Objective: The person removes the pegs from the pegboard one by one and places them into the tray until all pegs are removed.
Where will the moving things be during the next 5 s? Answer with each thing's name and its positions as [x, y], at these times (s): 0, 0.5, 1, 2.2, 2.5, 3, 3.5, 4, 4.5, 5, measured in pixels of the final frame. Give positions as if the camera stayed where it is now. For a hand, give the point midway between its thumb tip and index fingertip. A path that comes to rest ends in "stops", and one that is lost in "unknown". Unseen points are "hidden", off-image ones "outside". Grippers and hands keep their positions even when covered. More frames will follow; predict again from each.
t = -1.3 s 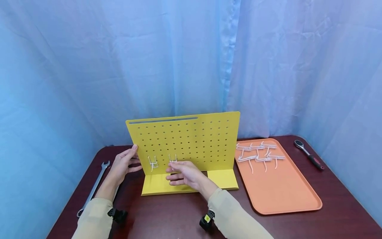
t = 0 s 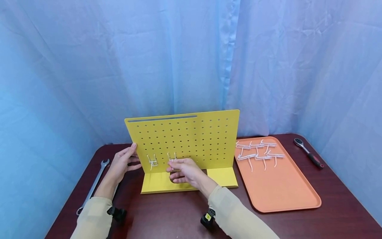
white pegboard hook: [173, 159] [172, 160] [185, 156] [230, 156] [241, 159] [252, 161] [253, 164] [253, 170] stops
right hand: [171, 163] [172, 164] [184, 161] [231, 162] [243, 164] [251, 165] [254, 170] [254, 174] stops

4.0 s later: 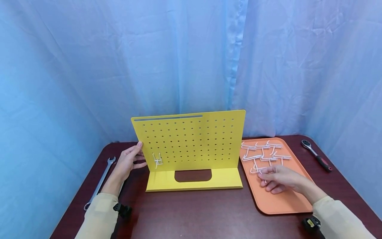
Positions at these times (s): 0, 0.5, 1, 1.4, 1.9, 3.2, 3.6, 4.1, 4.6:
right hand: [260, 176] [259, 176] [261, 175] [264, 176] [267, 178] [220, 160] [194, 159] [171, 162] [159, 162]

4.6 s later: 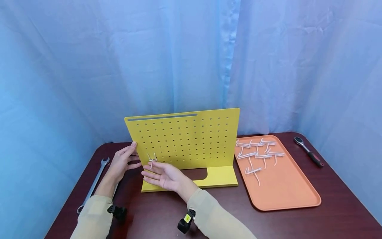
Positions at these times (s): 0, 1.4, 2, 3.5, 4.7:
white pegboard hook: [152, 160] [152, 160] [151, 159] [169, 152] [212, 143]
right hand: [154, 162] [151, 164] [150, 164] [171, 159] [213, 151]

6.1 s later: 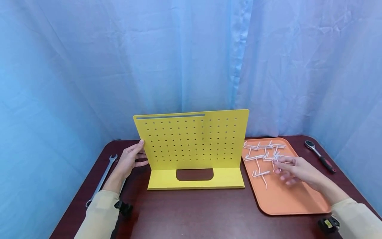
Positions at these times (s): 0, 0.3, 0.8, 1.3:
white pegboard hook: [276, 158] [278, 162] [278, 168] [277, 172]
right hand: [276, 164] [280, 170] [281, 174] [282, 177]

